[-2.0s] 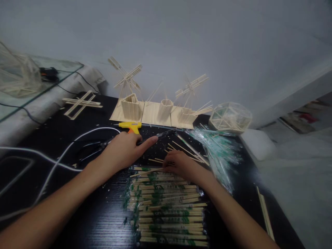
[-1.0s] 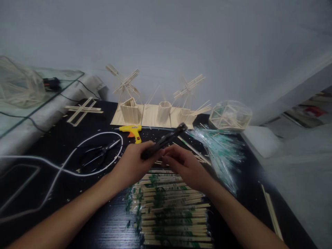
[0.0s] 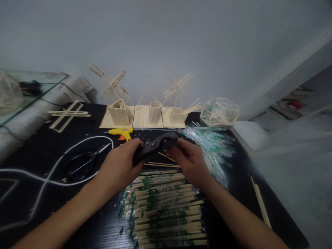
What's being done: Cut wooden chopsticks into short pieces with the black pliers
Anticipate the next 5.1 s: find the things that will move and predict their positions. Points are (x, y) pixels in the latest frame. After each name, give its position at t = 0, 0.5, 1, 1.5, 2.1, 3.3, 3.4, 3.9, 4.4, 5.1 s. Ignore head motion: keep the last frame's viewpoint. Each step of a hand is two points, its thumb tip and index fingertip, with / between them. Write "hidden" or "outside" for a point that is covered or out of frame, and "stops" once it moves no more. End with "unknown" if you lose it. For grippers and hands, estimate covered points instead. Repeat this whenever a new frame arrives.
black pliers: (155, 145) (155, 146) (154, 147) (154, 146) (153, 146) (153, 147) (153, 147) (145, 140) (148, 145) (151, 143)
long bare wooden chopstick: hidden hidden hidden hidden hidden hidden hidden (173, 160) (178, 163) (181, 170)
left hand: (142, 157)/(143, 152) (143, 157)/(141, 157) (139, 158)/(139, 158) (139, 157)/(138, 159) (139, 158)/(138, 158) (140, 156)/(137, 158) (139, 156)/(137, 158) (143, 149)/(138, 158) (148, 152)/(147, 156) (138, 154)/(135, 149)
right hand: (170, 145)/(168, 154) (168, 145)/(168, 157) (166, 145)/(168, 158) (166, 144)/(166, 157) (164, 147)/(164, 152) (163, 147)/(164, 152) (163, 147)/(164, 152) (164, 146)/(161, 150) (169, 142)/(162, 148) (166, 144)/(169, 154)

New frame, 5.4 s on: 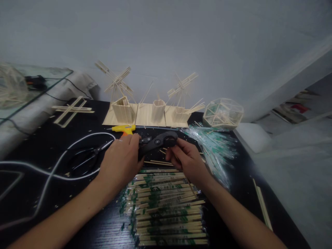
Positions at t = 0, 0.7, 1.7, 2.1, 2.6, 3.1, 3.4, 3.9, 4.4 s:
black pliers: (154, 142) (154, 143) (154, 143) (154, 144) (154, 144) (147, 133) (140, 125) (103, 108) (118, 115)
long bare wooden chopstick: (184, 169) (186, 170) (186, 171) (186, 171) (186, 171) (175, 165) (165, 140) (147, 142) (147, 148)
left hand: (141, 151)/(136, 147) (139, 151)/(137, 148) (140, 152)/(137, 147) (140, 154)/(137, 151) (140, 153)/(138, 150) (155, 146)/(147, 157) (151, 141)/(145, 151) (132, 127)/(129, 131) (139, 132)/(133, 137)
right hand: (169, 144)/(170, 152) (168, 144)/(168, 153) (168, 145)/(168, 155) (168, 145)/(167, 153) (168, 145)/(168, 154) (176, 138)/(175, 136) (185, 128)/(187, 133) (178, 150)/(178, 148) (181, 152)/(180, 149)

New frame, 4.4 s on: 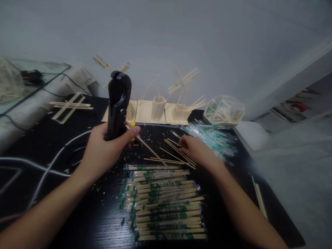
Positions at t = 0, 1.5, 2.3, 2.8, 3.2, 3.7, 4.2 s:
black pliers: (117, 111) (147, 131) (150, 137) (151, 137) (152, 139) (151, 137) (154, 141)
long bare wooden chopstick: (147, 145) (155, 151) (156, 153) (155, 153) (156, 154) (155, 155) (154, 158)
short wooden stick: (177, 145) (152, 157) (157, 149) (156, 150) (158, 151) (157, 151) hidden
left hand: (139, 128)/(132, 134) (154, 146)/(153, 143) (155, 149)/(153, 147) (156, 149)/(153, 147) (156, 150)/(153, 149) (156, 149)/(152, 149) (154, 151)/(152, 151)
right hand: (181, 149)/(180, 146) (153, 156)/(151, 154) (154, 157)/(150, 156) (154, 157)/(153, 160) stops

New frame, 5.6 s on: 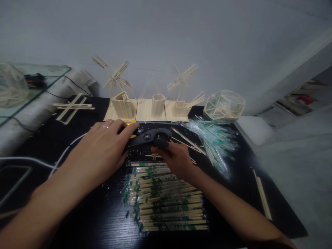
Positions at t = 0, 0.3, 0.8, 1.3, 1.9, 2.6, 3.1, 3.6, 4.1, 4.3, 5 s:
black pliers: (144, 138) (142, 142) (140, 145) (139, 146) (132, 130) (149, 133) (151, 136) stops
long bare wooden chopstick: (155, 155) (154, 156) (154, 157) (160, 151) (167, 144) (173, 148) stops
left hand: (122, 144)/(137, 127) (118, 148)/(133, 133) (118, 153)/(130, 140) (112, 155)/(123, 148) (117, 138)/(115, 135) (151, 137)/(137, 146) (154, 137)/(139, 148) stops
right hand: (153, 151)/(155, 153) (153, 151)/(154, 154) (152, 152)/(154, 155) (152, 153)/(153, 155) (164, 140)/(161, 138) (168, 134)/(166, 143) (165, 136)/(166, 148) stops

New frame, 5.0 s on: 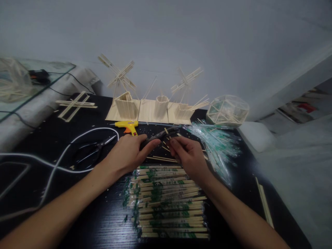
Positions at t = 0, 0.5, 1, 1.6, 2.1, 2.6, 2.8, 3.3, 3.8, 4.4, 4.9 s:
black pliers: (155, 138) (155, 138) (155, 137) (156, 138) (157, 139) (156, 137) (157, 141) (158, 144) (152, 138) (153, 137) (153, 131)
long bare wooden chopstick: (177, 154) (176, 153) (177, 153) (177, 156) (178, 159) (178, 159) (179, 167) (187, 181) (213, 138) (219, 128) (186, 158)
left hand: (158, 140)/(142, 152) (158, 140)/(142, 151) (157, 140)/(141, 150) (157, 141)/(147, 147) (155, 144)/(149, 148) (156, 140)/(140, 150) (157, 142)/(140, 153) (160, 146)/(141, 156) (154, 141)/(136, 152) (154, 140)/(137, 151) (153, 135)/(136, 148)
right hand: (169, 139)/(171, 151) (169, 139)/(169, 150) (170, 139)/(168, 149) (171, 139)/(170, 150) (173, 145)/(172, 154) (169, 143)/(168, 142) (169, 151)/(172, 131) (171, 156)/(168, 138) (214, 119)/(222, 107) (225, 113)/(235, 111) (174, 141)/(175, 141)

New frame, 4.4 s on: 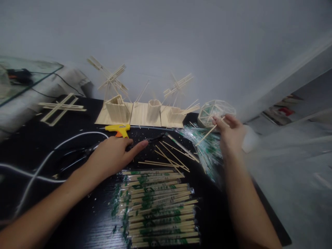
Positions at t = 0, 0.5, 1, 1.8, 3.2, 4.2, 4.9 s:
black pliers: (144, 142) (144, 136) (144, 138) (144, 138) (135, 124) (112, 108) (130, 124)
long bare wooden chopstick: (210, 131) (177, 163) hidden hidden hidden hidden hidden
chopstick pair in green-printed plastic sleeve: (149, 172) (149, 172) (149, 172) (149, 172) hidden (145, 152) (147, 152)
left hand: (146, 144)/(128, 156) (144, 140)/(127, 154) (145, 141)/(125, 155) (145, 141)/(125, 155) (137, 133)/(124, 142) (133, 130)/(124, 129) (144, 141)/(135, 141)
right hand: (214, 118)/(224, 116) (165, 145)/(167, 146) (157, 160)/(158, 158) (165, 157)/(162, 157) (156, 177)/(153, 179) (149, 164)/(148, 169) (149, 162)/(150, 172)

